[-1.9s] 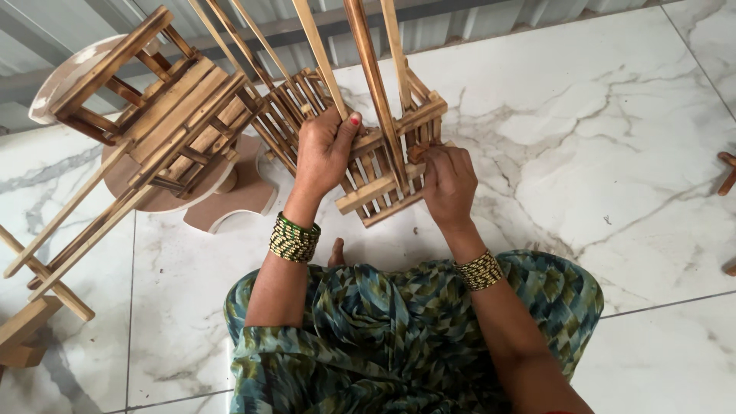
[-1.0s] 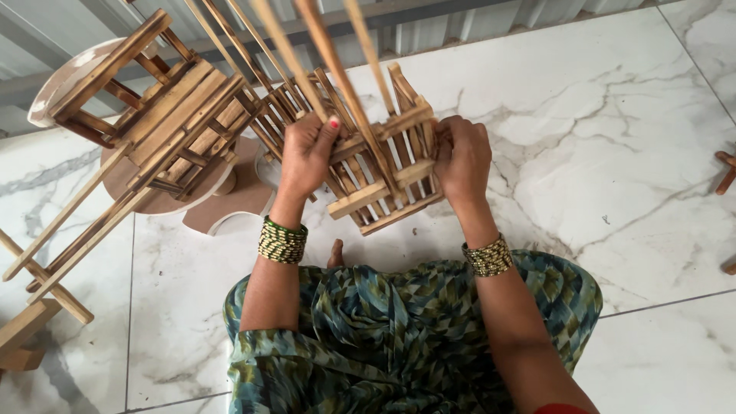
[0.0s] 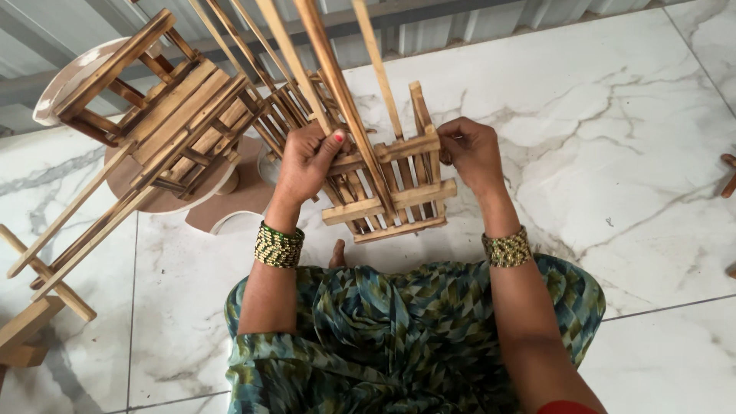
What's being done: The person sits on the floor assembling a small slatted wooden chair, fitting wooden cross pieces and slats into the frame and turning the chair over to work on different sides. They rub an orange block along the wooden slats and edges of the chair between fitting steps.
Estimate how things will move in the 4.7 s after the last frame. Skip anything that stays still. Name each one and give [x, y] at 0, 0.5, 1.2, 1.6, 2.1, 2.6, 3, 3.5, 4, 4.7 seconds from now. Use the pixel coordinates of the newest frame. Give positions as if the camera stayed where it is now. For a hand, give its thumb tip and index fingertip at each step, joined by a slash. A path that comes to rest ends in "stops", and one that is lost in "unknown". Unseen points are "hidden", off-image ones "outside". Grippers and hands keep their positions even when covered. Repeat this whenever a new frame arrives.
small slatted wooden chair frame with long poles: [382, 173] [380, 181] [381, 164] [379, 153] [371, 159] [373, 150] [381, 131] [387, 125] [393, 127] [387, 137]
small orange rubbing block: [444, 149] [444, 144] [444, 141] [400, 184] [414, 166] [426, 151] [400, 161] [388, 172] [376, 183] [382, 156]
left hand: [345, 133]/[347, 145] [346, 148]/[347, 146] [329, 123]/[332, 123] [341, 115]/[332, 131] [338, 126]/[334, 137] [326, 114]/[323, 135] [327, 98]/[325, 119] [346, 87]/[336, 112] [345, 88]/[334, 118] [345, 96]/[333, 118]
right hand: [440, 137]/[435, 134] [442, 137]/[436, 129] [451, 141]/[448, 132] [411, 169]/[405, 165] [435, 152]/[430, 148] [436, 157]/[431, 149] [409, 172]/[410, 169] [380, 185]/[370, 171] [375, 193]/[375, 189] [391, 169]/[388, 161]

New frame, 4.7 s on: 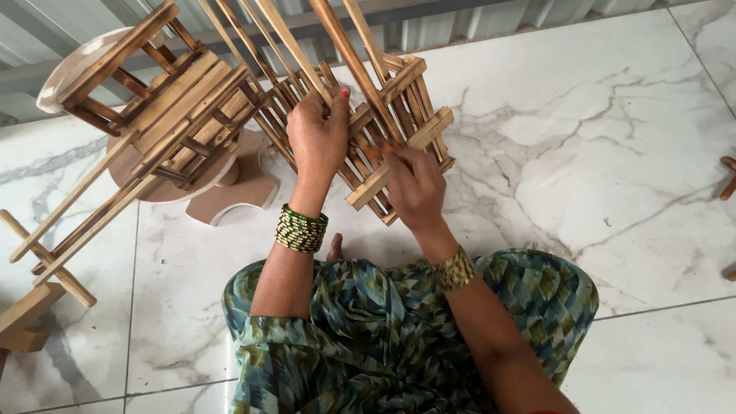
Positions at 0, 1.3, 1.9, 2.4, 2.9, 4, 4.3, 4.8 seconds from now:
small slatted wooden chair frame with long poles: [386, 132] [387, 152] [384, 164] [376, 148] [375, 152] [379, 142] [377, 131] [375, 136]
small orange rubbing block: [382, 151] [379, 147] [408, 141] [437, 150] [446, 140] [435, 161] [402, 175] [440, 161]
left hand: [346, 90]/[333, 112] [366, 115]/[348, 138] [368, 121]/[353, 136] [338, 103]/[324, 124] [333, 105]/[317, 133] [332, 98]/[327, 121] [330, 86]/[325, 107] [330, 85]/[323, 110]
right hand: [390, 164]/[387, 156] [385, 160]/[383, 159] [411, 158]/[408, 153] [434, 171]/[431, 163] [451, 159]/[446, 149] [438, 153]/[450, 144] [408, 184]/[402, 179] [443, 165]/[438, 163]

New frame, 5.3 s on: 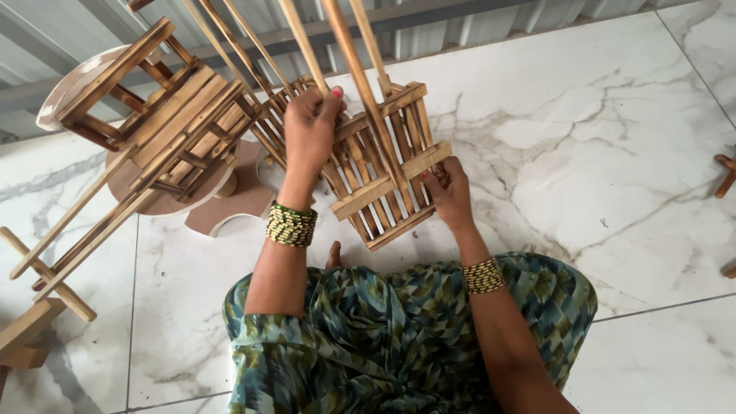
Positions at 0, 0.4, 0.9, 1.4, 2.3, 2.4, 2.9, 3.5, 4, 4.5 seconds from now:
small slatted wooden chair frame with long poles: [384, 159] [383, 153] [390, 145] [399, 158] [390, 154] [393, 155] [388, 149] stops
small orange rubbing block: [437, 175] [443, 172] [419, 159] [385, 139] [395, 156] [389, 162] [360, 194] [367, 196] [403, 156] [409, 162]
left hand: [339, 87]/[343, 106] [312, 160]/[282, 138] [366, 174]/[347, 161] [387, 195]/[377, 185] [382, 193]/[370, 189] [385, 196]/[372, 189] [380, 193]/[368, 186] [383, 191]/[369, 182] [351, 197]/[363, 179] [341, 189]/[353, 170]
right hand: [426, 170]/[428, 166] [436, 163]/[434, 163] [452, 166]/[445, 153] [381, 162]/[388, 132] [403, 174]/[388, 169] [390, 187]/[377, 184] [379, 197]/[369, 196] [392, 186]/[380, 189] [403, 171]/[397, 161] [420, 182]/[411, 168]

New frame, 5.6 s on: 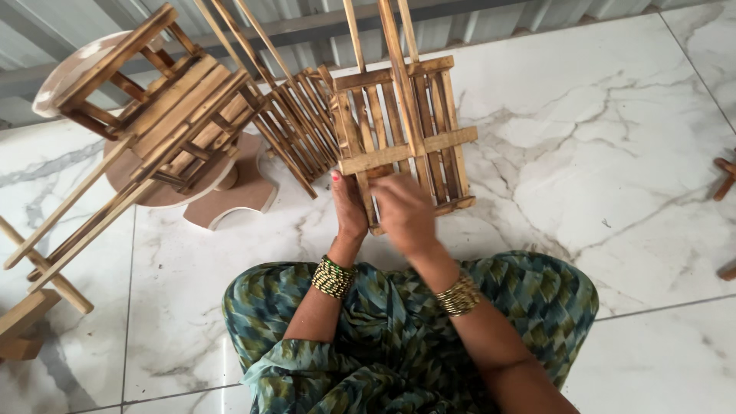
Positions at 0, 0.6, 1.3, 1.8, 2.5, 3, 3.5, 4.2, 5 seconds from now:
small slatted wooden chair frame with long poles: [403, 144] [405, 137] [402, 133] [402, 135] [386, 142] [378, 130] [392, 135] [374, 126] [376, 125]
small orange rubbing block: [376, 184] [358, 183] [410, 157] [349, 181] [472, 140] [446, 145] [426, 166] [399, 194] [464, 159]
left hand: [333, 173]/[365, 155] [330, 167]/[366, 158] [333, 171]/[365, 145] [323, 173]/[362, 161] [309, 175]/[338, 153] [304, 165]/[337, 144] [326, 171]/[351, 148] [307, 172]/[320, 146] [302, 170]/[321, 143]
right hand: [385, 194]/[374, 189] [374, 204]/[367, 199] [423, 154]/[419, 147] [366, 192]/[354, 189] [482, 137]/[473, 126] [458, 146]/[455, 136] [404, 179]/[393, 171] [420, 198]/[400, 186] [480, 156]/[465, 151]

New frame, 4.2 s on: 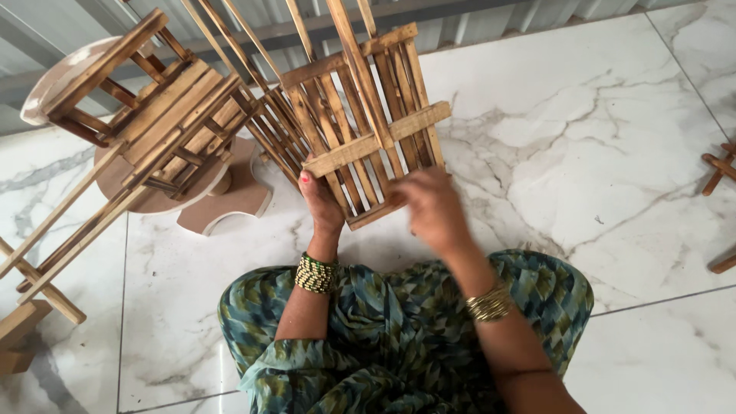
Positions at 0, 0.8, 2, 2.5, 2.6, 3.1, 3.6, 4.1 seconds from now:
small orange rubbing block: [394, 195] [458, 160] [438, 169] [415, 177] [466, 152] [425, 173] [364, 203] [494, 150]
left hand: [301, 176]/[314, 150] [297, 174]/[315, 146] [288, 160]/[313, 138] [303, 153]/[338, 141] [320, 147]/[342, 146] [329, 144]/[349, 141] [321, 139]/[349, 134] [314, 150]/[336, 142]
right hand: [415, 200]/[395, 187] [473, 157]/[459, 152] [444, 173]/[441, 159] [414, 191]/[410, 194] [461, 167]/[456, 154] [424, 177]/[424, 172] [370, 215]/[363, 207] [501, 147]/[505, 130]

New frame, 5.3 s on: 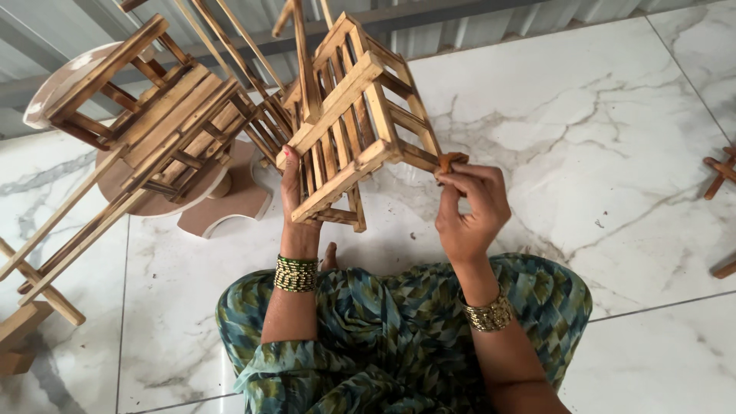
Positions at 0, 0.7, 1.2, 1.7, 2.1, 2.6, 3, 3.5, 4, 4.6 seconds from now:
small slatted wooden chair frame with long poles: [357, 121] [367, 101] [395, 129] [390, 128] [384, 130] [372, 120] [389, 127] [376, 124] [388, 131] [384, 136]
small orange rubbing block: [450, 164] [351, 205] hidden hidden hidden [376, 199] hidden hidden hidden hidden
left hand: [286, 148]/[314, 135] [291, 137]/[325, 123] [318, 159]/[360, 144] [305, 158]/[351, 142] [304, 166]/[343, 150] [304, 155]/[332, 165] [322, 163]/[345, 168] [337, 169]/[352, 158] [341, 161]/[352, 173] [326, 170]/[343, 177]
right hand: [450, 173]/[443, 171] [369, 222]/[360, 220] [382, 170]/[393, 119] [389, 164]/[391, 161] [404, 147]/[403, 135] [390, 204]/[378, 200] [375, 120]/[376, 122] [338, 188]/[344, 184] [364, 144]/[368, 136] [405, 135]/[408, 128]

